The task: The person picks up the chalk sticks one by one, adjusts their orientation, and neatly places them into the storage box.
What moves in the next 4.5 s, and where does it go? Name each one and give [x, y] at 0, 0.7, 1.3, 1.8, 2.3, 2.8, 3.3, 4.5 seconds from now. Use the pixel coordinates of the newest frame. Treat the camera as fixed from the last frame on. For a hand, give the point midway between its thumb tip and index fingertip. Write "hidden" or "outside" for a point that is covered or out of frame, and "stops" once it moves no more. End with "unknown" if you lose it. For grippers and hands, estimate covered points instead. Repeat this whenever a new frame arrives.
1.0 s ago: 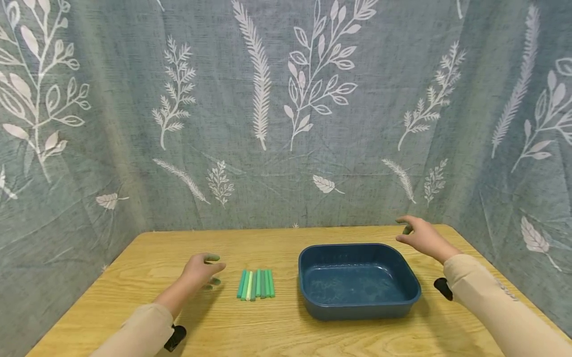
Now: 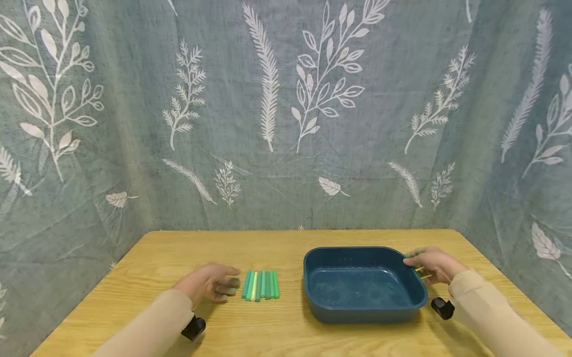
teal green chalk stick: [247, 285] [247, 284] [246, 284] [240, 275] [250, 270] [264, 269] [282, 265] [341, 236]
left hand: [229, 268] [240, 279] [238, 276] [232, 268] [242, 264] [256, 264] [272, 259] [326, 229]

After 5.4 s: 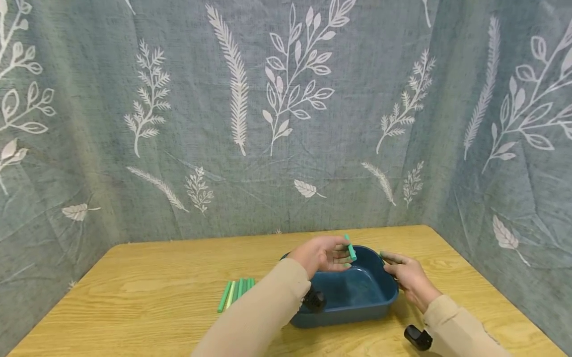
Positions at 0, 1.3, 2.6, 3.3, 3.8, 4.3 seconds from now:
teal green chalk stick: [350, 248] [359, 272] [361, 282] stops
left hand: [337, 241] [348, 264] [317, 243] [288, 256] [266, 268] [242, 273]

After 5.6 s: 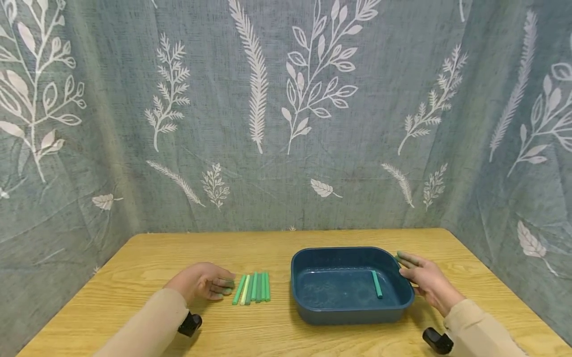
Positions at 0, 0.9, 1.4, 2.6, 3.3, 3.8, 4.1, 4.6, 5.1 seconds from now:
green chalk stick: [240, 290] [238, 298] [237, 296] [238, 278] [268, 264] [292, 254] [305, 250] [324, 252] [342, 254]
left hand: [225, 273] [231, 287] [231, 287] [228, 267] [259, 254] [279, 245] [294, 242] [314, 243] [330, 246]

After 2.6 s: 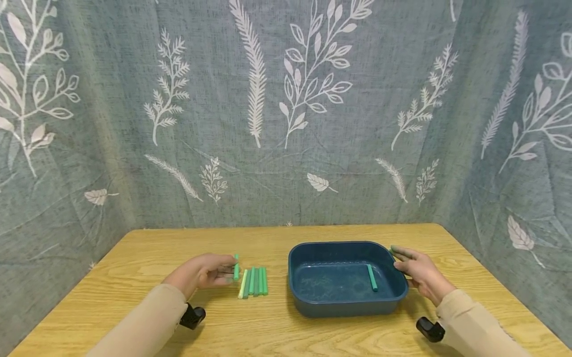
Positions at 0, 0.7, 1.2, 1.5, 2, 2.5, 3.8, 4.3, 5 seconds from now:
green chalk stick: [237, 268] [266, 253] [289, 243] [302, 240] [320, 242] [337, 244] [360, 270] [364, 277] [371, 278]
left hand: [226, 259] [256, 246] [277, 237] [291, 234] [310, 235] [326, 238] [349, 263] [351, 268] [343, 249]

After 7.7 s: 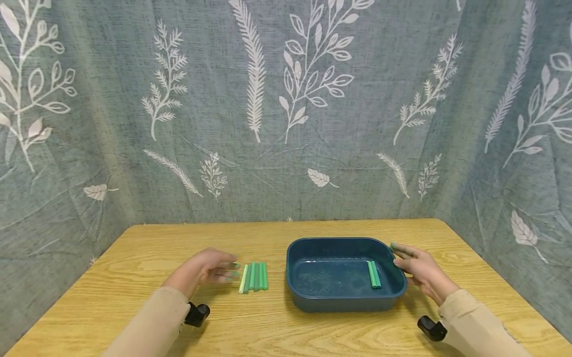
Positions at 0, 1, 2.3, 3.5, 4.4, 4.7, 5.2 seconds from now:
pale yellow-green chalk stick: [243, 279] [243, 279] [239, 280] [237, 271] [259, 263] [267, 257] [286, 252]
left hand: [226, 256] [233, 268] [234, 275] [226, 264] [244, 254] [254, 250] [272, 243]

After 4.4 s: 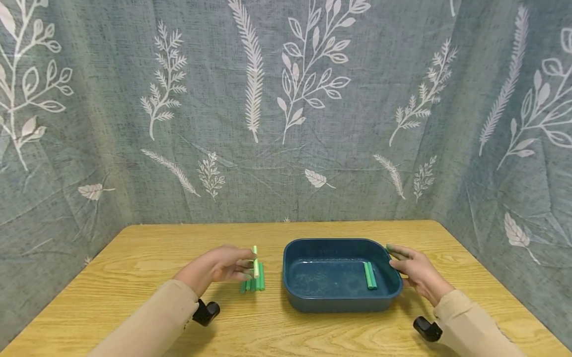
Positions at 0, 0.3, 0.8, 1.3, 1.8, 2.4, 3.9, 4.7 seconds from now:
pale yellow-green chalk stick: [256, 262] [264, 256] [283, 251] [297, 251] [309, 248] [332, 243] [361, 271] [364, 273]
left hand: [242, 254] [251, 249] [269, 242] [283, 242] [297, 240] [322, 236] [350, 263] [335, 241]

